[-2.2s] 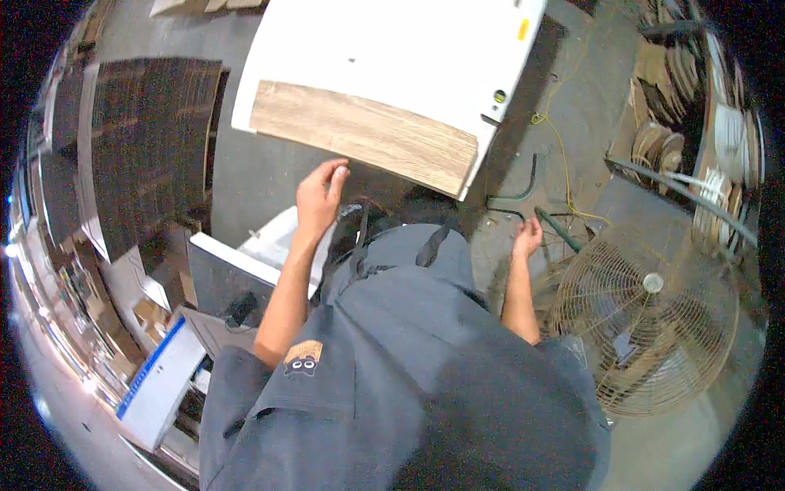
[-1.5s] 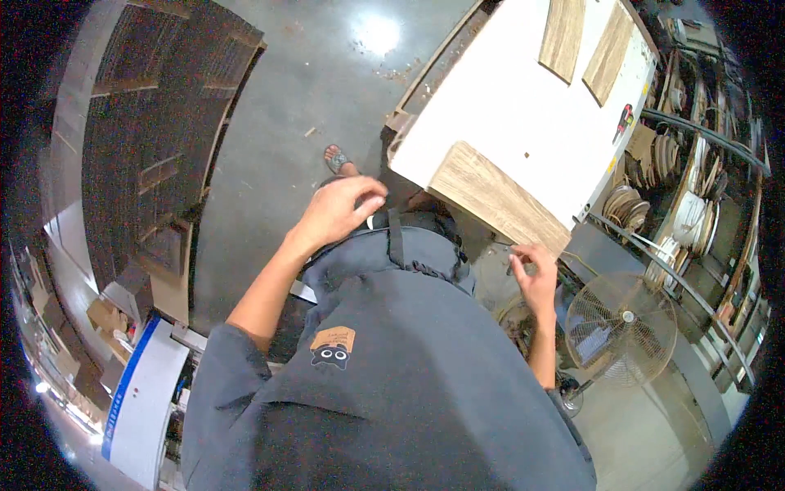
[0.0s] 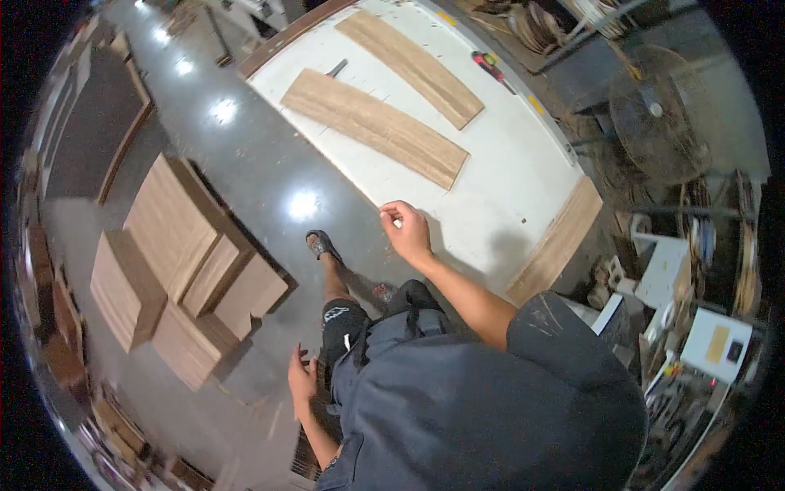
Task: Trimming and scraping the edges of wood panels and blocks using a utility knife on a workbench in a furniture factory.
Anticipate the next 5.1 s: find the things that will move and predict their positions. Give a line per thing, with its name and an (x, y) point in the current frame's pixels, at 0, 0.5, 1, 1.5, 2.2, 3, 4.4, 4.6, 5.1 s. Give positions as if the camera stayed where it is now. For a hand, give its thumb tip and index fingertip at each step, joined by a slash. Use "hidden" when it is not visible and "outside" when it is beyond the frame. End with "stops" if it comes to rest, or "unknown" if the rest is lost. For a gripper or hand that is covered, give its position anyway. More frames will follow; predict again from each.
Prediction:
long wood-grain panel: (415, 64) (415, 64) (408, 76) (409, 81) (388, 66) (347, 48) (391, 91) (385, 95) (377, 94)
left hand: (315, 359)/(298, 344) (260, 156)/(262, 140) (326, 42)/(321, 32) (343, 36)/(336, 34) (305, 24)/(310, 24) (279, 14)/(278, 26) (310, 27)/(310, 9) (308, 34)/(308, 17) (309, 25)/(307, 15)
right hand: (385, 215)/(385, 211) (446, 169)/(459, 165) (464, 112)/(481, 126) (504, 121)/(503, 125) (490, 77)/(496, 72) (497, 116)/(496, 124) (525, 180)/(529, 182) (518, 181)/(522, 183) (510, 186)/(514, 188)

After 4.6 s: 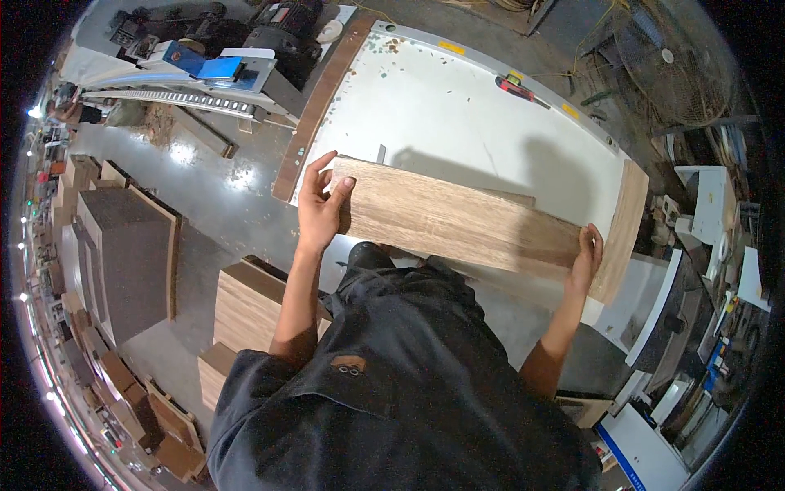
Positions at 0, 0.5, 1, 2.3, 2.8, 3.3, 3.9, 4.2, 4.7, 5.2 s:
long wood-grain panel: (464, 218) (453, 218) (489, 207) (496, 256) (412, 255) (427, 178) (440, 197) (424, 193) (354, 175) (279, 128)
thin edge banding strip: hidden hidden (463, 181) (598, 212) (628, 254) (635, 233) (526, 231) (527, 252) (502, 243) (585, 328)
left hand: (353, 180)/(336, 153) (350, 173)/(333, 152) (453, 200)/(442, 190) (393, 279)/(386, 263) (166, 252)/(141, 230) (290, 140)/(293, 134) (325, 161)/(324, 147) (319, 142)/(316, 130) (284, 163)/(324, 143) (229, 122)/(258, 95)
right hand: (586, 229)/(588, 223) (579, 232)/(581, 227) (466, 205)/(485, 158) (665, 191)/(659, 196) (693, 260)/(690, 267) (723, 245)/(712, 242) (522, 229)/(531, 228) (524, 242)/(534, 256) (497, 236)/(509, 253) (615, 354)/(615, 345)

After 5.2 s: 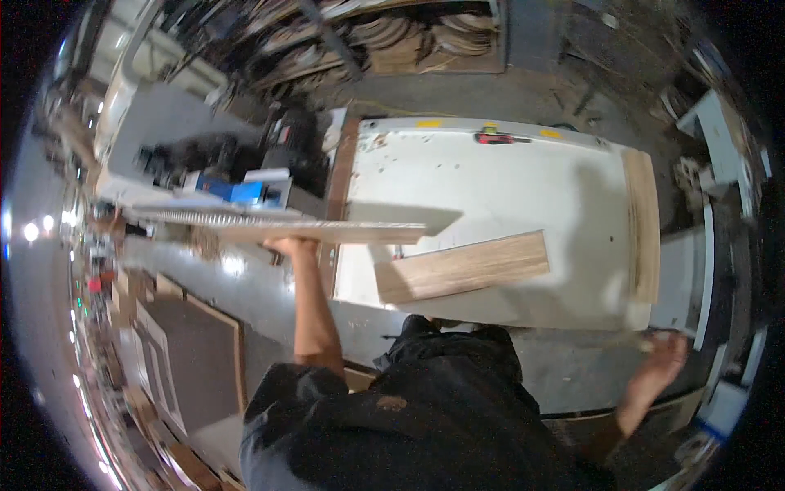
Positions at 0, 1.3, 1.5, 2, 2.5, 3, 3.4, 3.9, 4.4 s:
long wood-grain panel: (313, 232) (611, 240) stops
long wood-grain panel: (464, 268) (464, 268) (464, 268) (464, 268) (462, 272) (459, 252) (444, 264) (451, 274) (465, 259)
red and black utility knife: (397, 253) (397, 253) (397, 253) (397, 253) (397, 253) (396, 259) (355, 256) (350, 264) (359, 254)
thin edge banding strip: (626, 340) (555, 319) (499, 309) hidden hidden hidden hidden hidden hidden
left hand: (273, 231)/(292, 206) (552, 335)/(559, 310) (484, 318)/(490, 307) (317, 301)/(319, 300) (393, 266)/(398, 271) (418, 271)/(406, 260) (360, 251)/(372, 255) (370, 269)/(371, 261) (365, 253)/(365, 259)
right hand: (662, 355)/(661, 345) (564, 311)/(558, 314) (509, 308)/(509, 299) (486, 278)/(497, 260) (458, 295)/(443, 250) (460, 278)/(462, 220) (434, 291)/(438, 233) (452, 289)/(458, 249) (491, 265)/(501, 255)

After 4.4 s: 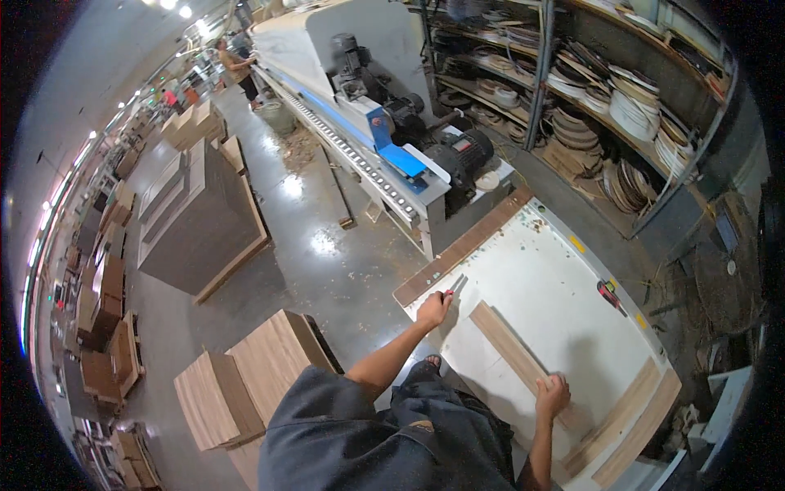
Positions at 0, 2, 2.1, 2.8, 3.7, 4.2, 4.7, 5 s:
long wood-grain panel: (521, 362) (499, 387) (499, 387) (490, 395) (482, 386) (477, 382) stops
red and black utility knife: (450, 293) (448, 300) (448, 300) (448, 300) (399, 347) (426, 377) (437, 371) (433, 359)
left hand: (451, 295)/(442, 298) (459, 332)/(457, 339) (458, 332)/(456, 339) (431, 329)/(423, 331) (398, 354)/(395, 349) (428, 390)/(426, 385) (435, 379)/(433, 378) (429, 366)/(426, 366)
right hand: (536, 381)/(547, 379) (518, 425)/(523, 423) (517, 426)/(522, 424) (493, 432)/(507, 421) (475, 398)/(488, 370) stops

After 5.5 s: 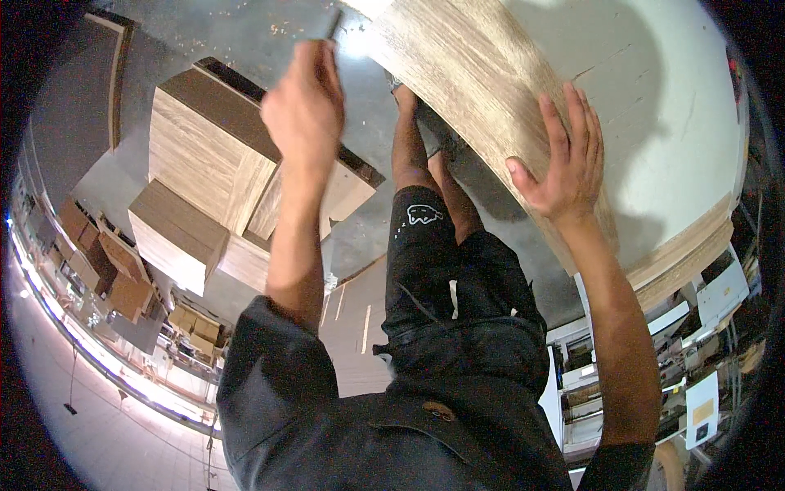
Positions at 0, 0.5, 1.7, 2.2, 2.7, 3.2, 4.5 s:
long wood-grain panel: (500, 104) (506, 107) (535, 144) (538, 142) (532, 130) (535, 132) (557, 161)
red and black utility knife: (329, 39) (335, 23) (414, 206) (360, 61) (330, 49) (321, 37) (323, 283)
left hand: (331, 46)/(322, 57) (333, 31)/(323, 36) (450, 175)/(480, 150) (364, 51)/(353, 69) (328, 45)/(337, 57) (324, 25)/(320, 10) (322, 250)/(292, 235)
right hand: (516, 153)/(547, 92) (520, 155)/(550, 94) (550, 132)/(547, 95) (540, 134)/(543, 96) (541, 135)/(547, 94) (544, 135)/(548, 94) (545, 205)/(562, 175)

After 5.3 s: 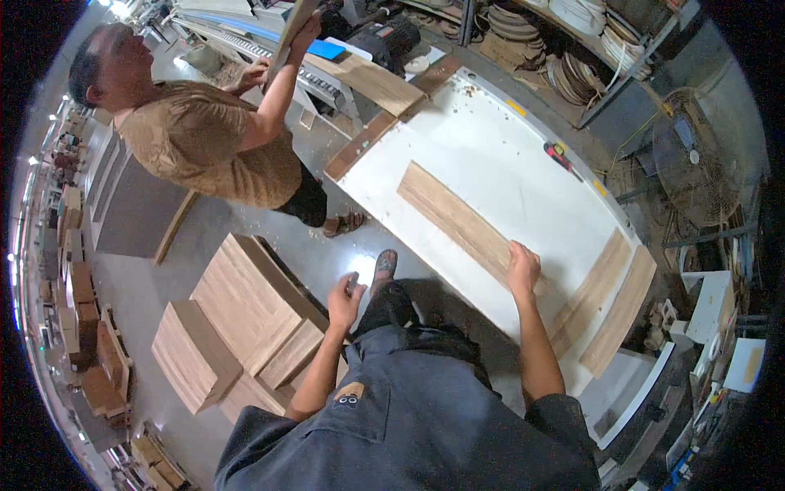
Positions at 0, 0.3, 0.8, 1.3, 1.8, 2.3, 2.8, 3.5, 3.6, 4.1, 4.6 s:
long wood-grain panel: (466, 227) (436, 178) (385, 181) stops
red and black utility knife: (352, 285) (355, 239) (364, 142) (392, 157) (375, 207) (419, 244) (486, 189) (495, 208) (491, 206) (444, 219) (446, 206)
long wood-grain panel: (374, 83) (374, 83) (374, 83) (399, 108) (402, 151) (466, 170) (538, 158) (557, 178) (555, 183) (529, 149) (532, 124)
left hand: (362, 285)/(353, 274) (367, 241)/(361, 244) (362, 107)/(365, 116) (409, 141)/(403, 145) (391, 186)/(394, 187) (442, 243)/(445, 235) (510, 193)/(508, 172) (514, 216)/(516, 200) (512, 211)/(512, 193) (464, 193)/(462, 178) (469, 185)/(470, 181)
right hand: (514, 249)/(512, 241) (516, 244)/(518, 236) (473, 266)/(477, 262) (480, 306)/(484, 304) (479, 203)/(470, 206) (497, 162)/(476, 167) (579, 193)/(564, 185) (618, 191)/(613, 189) (612, 195)/(611, 194) (565, 173)/(576, 179) (569, 153)/(582, 158)

